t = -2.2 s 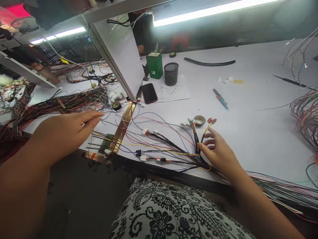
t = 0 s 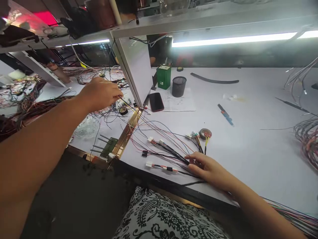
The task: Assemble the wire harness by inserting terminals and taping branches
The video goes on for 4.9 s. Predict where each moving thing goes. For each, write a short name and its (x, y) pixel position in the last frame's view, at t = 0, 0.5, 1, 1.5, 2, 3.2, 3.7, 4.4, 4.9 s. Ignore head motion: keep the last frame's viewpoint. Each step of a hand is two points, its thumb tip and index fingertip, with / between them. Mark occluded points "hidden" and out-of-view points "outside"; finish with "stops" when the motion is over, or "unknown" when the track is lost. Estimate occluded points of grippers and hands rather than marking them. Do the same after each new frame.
multicolored wire harness with connectors: (186, 163) (174, 161) (169, 167) (169, 175) (174, 178) (180, 178) (180, 179) (186, 180) (198, 182)
left hand: (119, 96)/(120, 95) (43, 81)/(51, 78) (126, 166)/(140, 156) (151, 169)/(158, 166) (147, 182)/(157, 182) (155, 164)/(161, 162) (170, 167)/(171, 166) (166, 169)/(163, 171) (170, 167)/(165, 170)
right hand: (191, 162)/(186, 159) (181, 164)/(177, 161) (176, 168)/(172, 166) (176, 172)/(169, 177) (183, 160)/(176, 156) (181, 174)/(171, 165) (182, 173)/(175, 166) (192, 179)/(189, 176) (223, 185)/(222, 188)

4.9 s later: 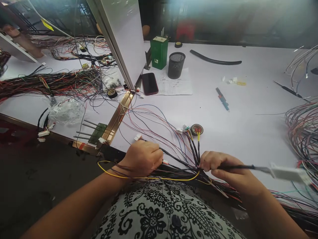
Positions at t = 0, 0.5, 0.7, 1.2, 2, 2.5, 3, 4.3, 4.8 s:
multicolored wire harness with connectors: (189, 167) (178, 164) (173, 162) (169, 162) (171, 160) (183, 159) (165, 162) (161, 154) (154, 161)
black tape roll: (197, 130) (197, 130) (197, 130) (197, 130) (197, 130) (219, 139) (215, 137) stops
left hand: (161, 154)/(157, 157) (172, 136)/(173, 133) (165, 140)/(171, 133) (142, 137)/(147, 125) (150, 153)/(151, 155) (159, 144)/(160, 135) (153, 153)/(151, 153) (124, 116)/(127, 114) (59, 154)/(67, 154)
right hand: (213, 170)/(213, 173) (187, 170)/(180, 171) (178, 165)/(169, 164) (177, 161)/(173, 163) (179, 142)/(174, 136) (198, 140)/(193, 139) (169, 142)/(160, 128) (173, 156)/(167, 154) (176, 156)/(170, 156)

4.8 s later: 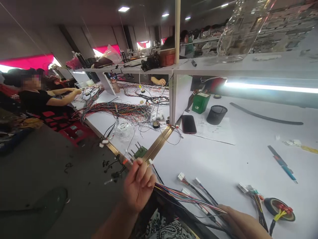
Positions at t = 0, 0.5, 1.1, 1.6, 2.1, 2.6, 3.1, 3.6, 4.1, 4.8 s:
multicolored wire harness with connectors: (199, 204) (213, 200) (238, 206) (247, 207) (250, 206) (233, 223) (215, 218) (196, 175) (189, 160) (197, 172)
black smartphone with red case: (189, 124) (189, 124) (189, 124) (189, 124) (189, 124) (189, 124) (189, 124) (189, 124) (186, 118) (201, 122)
left hand: (140, 164)/(144, 167) (205, 168)/(198, 172) (220, 147)/(216, 156) (237, 166)/(236, 172) (252, 159)/(238, 157) (227, 191)/(217, 185) (165, 143)/(167, 133) unknown
right hand: (219, 213)/(209, 208) (197, 164)/(184, 151) (231, 159)/(234, 168) (240, 142)/(226, 130) (237, 134)/(223, 116) (194, 173)/(183, 139) (161, 185)/(159, 176) (200, 143)/(200, 138) (182, 124)/(187, 114) (200, 132)/(198, 126)

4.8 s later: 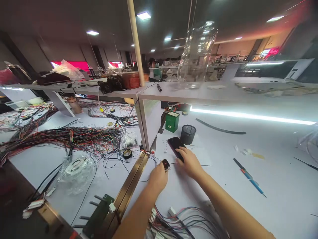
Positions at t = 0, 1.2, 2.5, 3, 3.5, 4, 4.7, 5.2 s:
multicolored wire harness with connectors: (184, 222) outside outside outside outside outside outside outside
left hand: (168, 169)/(167, 165) (156, 182)/(161, 169) outside/(193, 219) outside/(179, 236) outside outside outside/(198, 238) outside
right hand: (178, 159)/(175, 151) (177, 206)/(173, 191) (263, 168)/(251, 169) outside outside outside outside outside

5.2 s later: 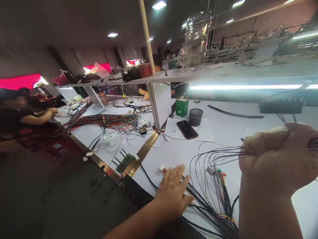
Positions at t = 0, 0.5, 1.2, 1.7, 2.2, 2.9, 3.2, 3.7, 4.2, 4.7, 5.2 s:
multicolored wire harness with connectors: (211, 196) (190, 172) (175, 156) stops
left hand: (188, 195)/(187, 179) (164, 143)/(169, 143) (162, 131)/(162, 132) (164, 131)/(166, 134) (160, 129)/(166, 134) (165, 129)/(170, 138) (155, 127)/(160, 131) (158, 128)/(168, 131) (166, 132)/(169, 129) (169, 134)/(170, 134) (165, 132)/(165, 140)

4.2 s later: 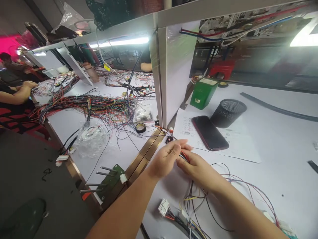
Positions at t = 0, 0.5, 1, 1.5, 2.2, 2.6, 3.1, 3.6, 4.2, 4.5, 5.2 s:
multicolored wire harness with connectors: (191, 202) (194, 200) (193, 201) (196, 200) (197, 200) (198, 199) (198, 201) (197, 201) (198, 201) (198, 201) (197, 197)
left hand: (180, 148)/(185, 139) (184, 151)/(187, 148) (177, 144)/(175, 155) (165, 136)/(166, 134) (176, 145)/(172, 135) (174, 143)/(175, 137) (175, 143)/(176, 136) (174, 142)/(175, 135) (174, 142)/(175, 134) (175, 142)/(175, 134) (179, 147)/(180, 138)
right hand: (174, 158)/(173, 162) (176, 161)/(176, 163) (178, 153)/(178, 158) (184, 147)/(183, 152) (181, 149)/(181, 152) (185, 145)/(185, 149) (186, 145)/(188, 150) (184, 147)/(185, 151) (186, 148)/(186, 151) (186, 148)/(187, 153) (185, 147)/(188, 154)

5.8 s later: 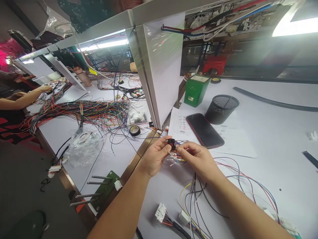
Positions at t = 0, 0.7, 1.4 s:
left hand: (171, 146)/(172, 138) (168, 142)/(165, 138) (168, 147)/(172, 150)
right hand: (178, 149)/(178, 153) (179, 154)/(174, 152) (183, 144)/(188, 155)

